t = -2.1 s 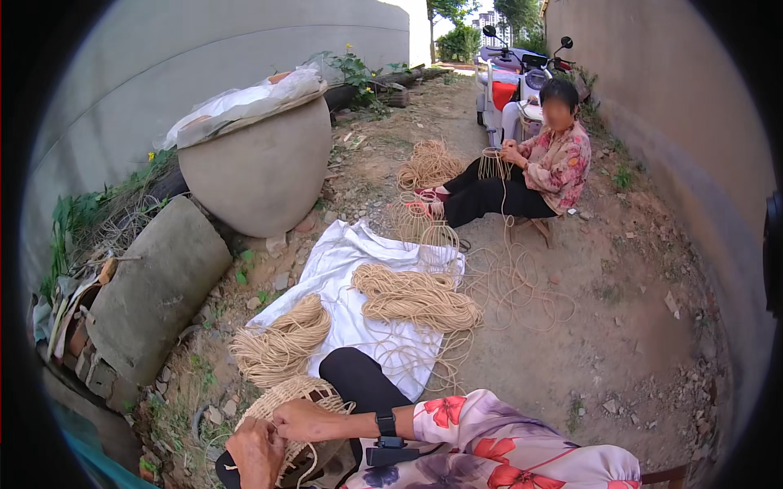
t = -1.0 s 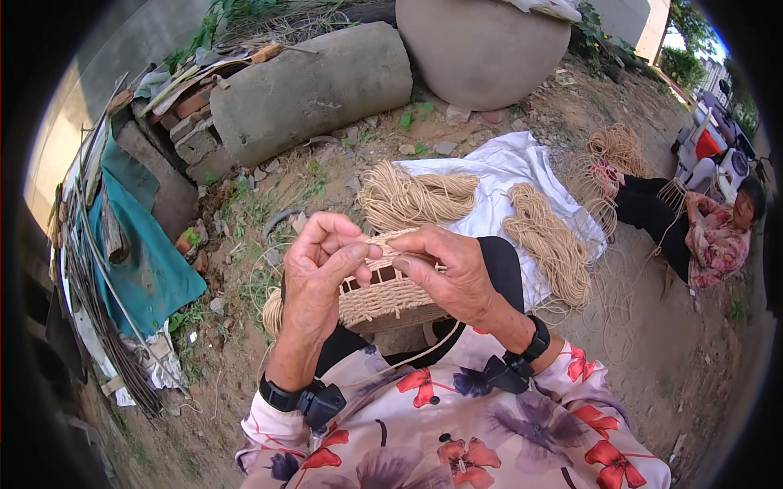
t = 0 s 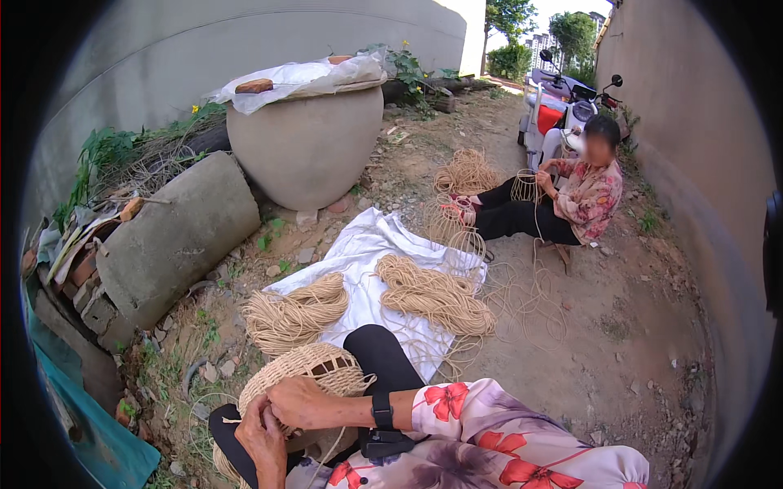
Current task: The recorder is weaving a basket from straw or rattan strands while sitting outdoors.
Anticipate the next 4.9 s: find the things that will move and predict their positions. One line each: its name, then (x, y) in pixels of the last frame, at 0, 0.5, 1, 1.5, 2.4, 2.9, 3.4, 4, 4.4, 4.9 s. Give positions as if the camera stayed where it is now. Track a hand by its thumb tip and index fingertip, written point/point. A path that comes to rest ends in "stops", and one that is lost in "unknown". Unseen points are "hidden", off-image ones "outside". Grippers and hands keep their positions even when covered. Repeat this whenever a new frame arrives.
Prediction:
woven straw basket: (306, 391) (307, 387) (302, 386) (299, 391) (297, 389) (274, 400) (286, 393) stops
straw weaving strand: (333, 447) (333, 444) (337, 439) (254, 406) (212, 411) (232, 402) (270, 399) stops
left hand: (266, 408)/(264, 400) (263, 413)/(258, 395) (273, 408)/(274, 386) (246, 404)/(233, 390) (191, 412)/(179, 395) (222, 408)/(209, 393) (267, 405)/(263, 399) (271, 405)/(268, 399) (256, 413)/(244, 392) (266, 412)/(243, 383)
right hand: (278, 405)/(285, 400) (270, 408)/(283, 420) (283, 403)/(285, 411) (291, 394)/(284, 382) (346, 334)/(341, 330) (264, 413)/(240, 398) (281, 399)/(281, 396) (280, 399)/(285, 396) (285, 395)/(286, 395) (280, 393)/(281, 393)

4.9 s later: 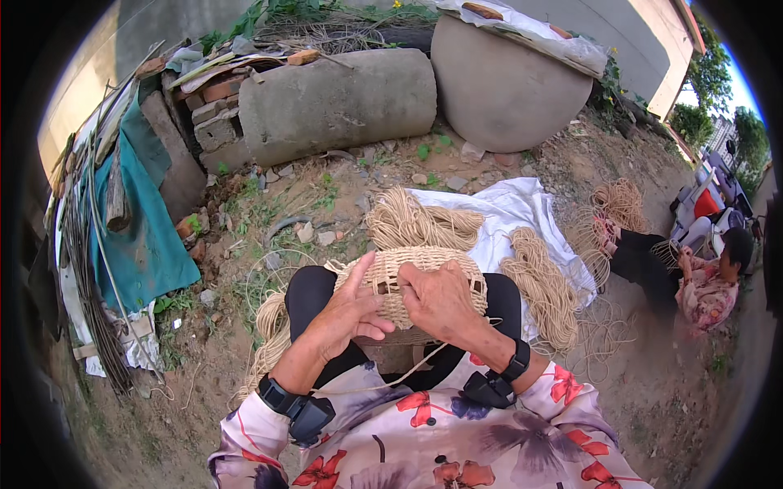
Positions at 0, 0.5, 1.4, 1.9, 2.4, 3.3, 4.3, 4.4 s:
woven straw basket: (409, 286) (427, 289) (404, 298) (415, 292) (415, 301) (415, 301) (403, 297) (406, 298)
straw weaving strand: (394, 287) (420, 365) (419, 366) (431, 359) (393, 289) (427, 357) (470, 341) (471, 342)
left hand: (382, 300)/(369, 259) (370, 295)/(358, 260) (390, 310)/(378, 271) (407, 304)/(406, 282) (385, 276)/(377, 284) (386, 276)/(377, 278) (380, 296)/(375, 290) (378, 296)/(371, 292)
right hand: (409, 289)/(410, 290) (381, 297)/(387, 295) (391, 325)/(393, 315) (421, 286)/(429, 282) (480, 281)/(480, 277) (480, 304)/(484, 298) (494, 316)/(498, 304) (491, 319)/(496, 307)

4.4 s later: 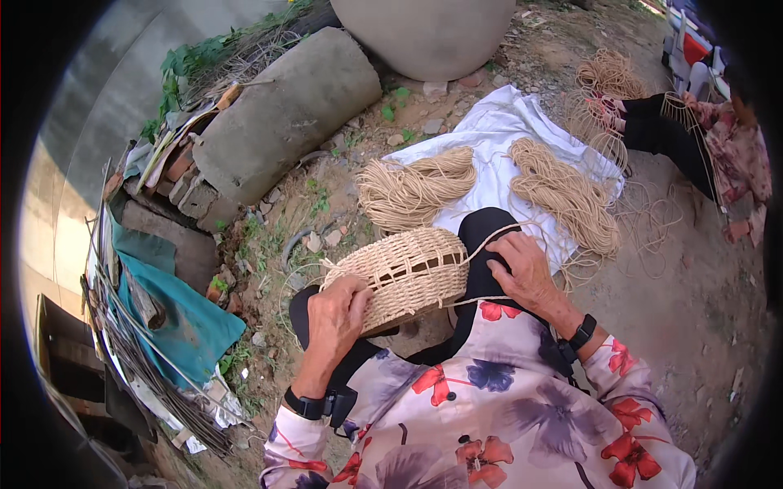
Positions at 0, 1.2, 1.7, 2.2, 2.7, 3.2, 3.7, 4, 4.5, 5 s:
woven straw basket: (396, 278) (399, 279) (399, 279) (400, 278) (395, 280) (382, 280) (382, 280) (377, 285) (383, 281) (383, 282)
straw weaving strand: (477, 300) (297, 307) (353, 360) (331, 364) (297, 310) (374, 327) (397, 321) (386, 289) (389, 277) (390, 279)
left hand: (362, 290)/(355, 289) (258, 316)/(250, 302) (325, 295)/(320, 297) (268, 331)/(272, 336) (276, 322)/(272, 321) (366, 329)/(368, 328) (380, 317)/(382, 318) (374, 316)/(373, 310) (381, 298)/(372, 262) (377, 294)/(366, 267)

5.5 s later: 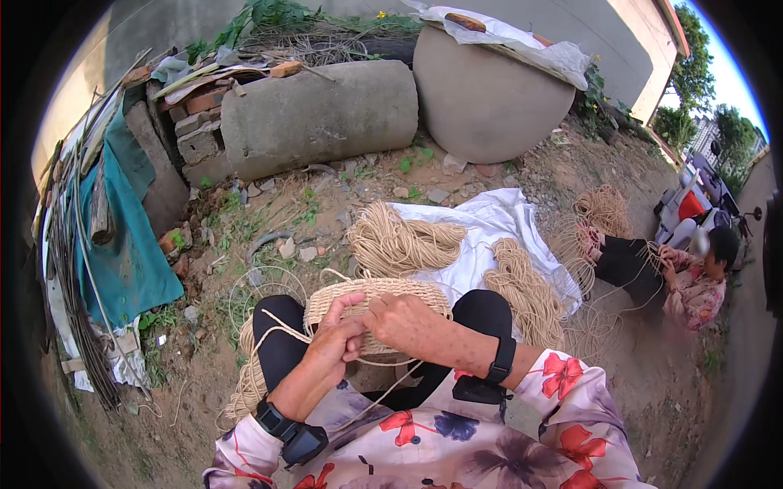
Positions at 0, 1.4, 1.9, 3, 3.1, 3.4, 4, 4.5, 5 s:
straw weaving strand: (391, 386) (366, 308) (380, 314) (386, 400) (386, 400) (414, 322) (403, 324) (372, 313) (373, 319)
left hand: (366, 327)/(360, 299) (341, 309)/(343, 297) (354, 325)/(359, 296) (365, 313)/(371, 290) (364, 314)/(370, 291) (363, 316)/(370, 294) (408, 381)/(416, 334) (351, 331)/(352, 299) (353, 315)/(349, 293)
right hand: (382, 329)/(379, 321) (390, 317)/(389, 309) (398, 326)/(406, 327) (363, 338)/(365, 331) (365, 331)/(367, 323) (430, 309)/(434, 311) (405, 322)/(412, 325) (388, 317)/(396, 318) (388, 321)/(393, 321)

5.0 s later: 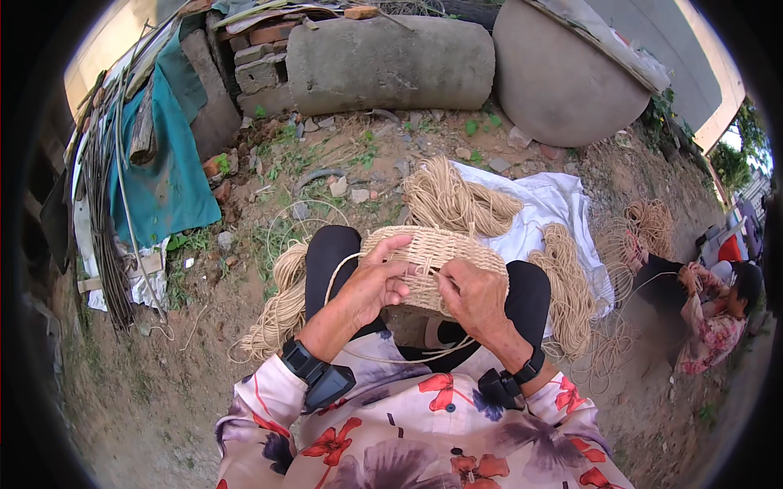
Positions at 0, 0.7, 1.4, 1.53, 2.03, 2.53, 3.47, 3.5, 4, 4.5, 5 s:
woven straw basket: (432, 268) (437, 275) (449, 278) (449, 278) (441, 275) (452, 276) (448, 274) (449, 275) (451, 275) (436, 273) (432, 284)
straw weaving strand: (428, 271) (418, 261) (293, 245) (241, 270) (434, 283) (312, 256) (461, 285) (462, 286) (416, 282) (369, 275) (414, 289)
left hand: (408, 263)/(406, 240) (418, 279)/(420, 245) (217, 199)/(219, 211) (141, 236)/(146, 243) (389, 294)/(378, 288) (251, 246)/(247, 255) (434, 293)/(443, 284) (434, 294)/(443, 284) (394, 289)/(392, 280) (380, 277)/(373, 274) (415, 294)/(418, 281)
right hand: (444, 277)/(449, 278) (432, 264)/(431, 256) (536, 291)/(536, 290) (530, 284)/(531, 285) (477, 308)/(488, 307) (521, 307)/(517, 286) (500, 304)/(492, 298) (505, 304)/(499, 298) (471, 301)/(464, 289) (458, 246)/(460, 232) (449, 240)/(452, 247)

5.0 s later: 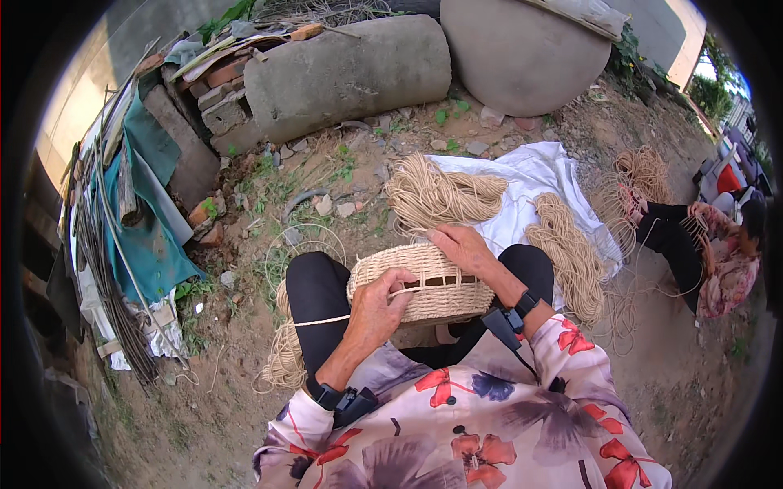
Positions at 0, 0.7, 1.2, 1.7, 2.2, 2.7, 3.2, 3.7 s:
woven straw basket: (421, 282) (492, 278) (461, 277) (446, 274) (438, 273) (438, 272) (448, 272) (455, 272)
straw weaving strand: (404, 291) (439, 322) (460, 284) (457, 285) (453, 282) (445, 285) (464, 279) (367, 313)
left hand: (406, 296)/(406, 282) (478, 255)/(490, 243) (422, 266)/(426, 262) (450, 287)/(452, 279) (446, 282)/(447, 277) (434, 287)/(434, 283) (424, 291)/(418, 289) (346, 326)/(341, 318)
right hand: (430, 235)/(437, 242) (409, 297)/(391, 234) (491, 292)/(487, 281) (475, 294)/(475, 286) (460, 292)/(465, 292) (452, 281)/(443, 292) (506, 250)/(509, 230) (366, 345)/(343, 308)

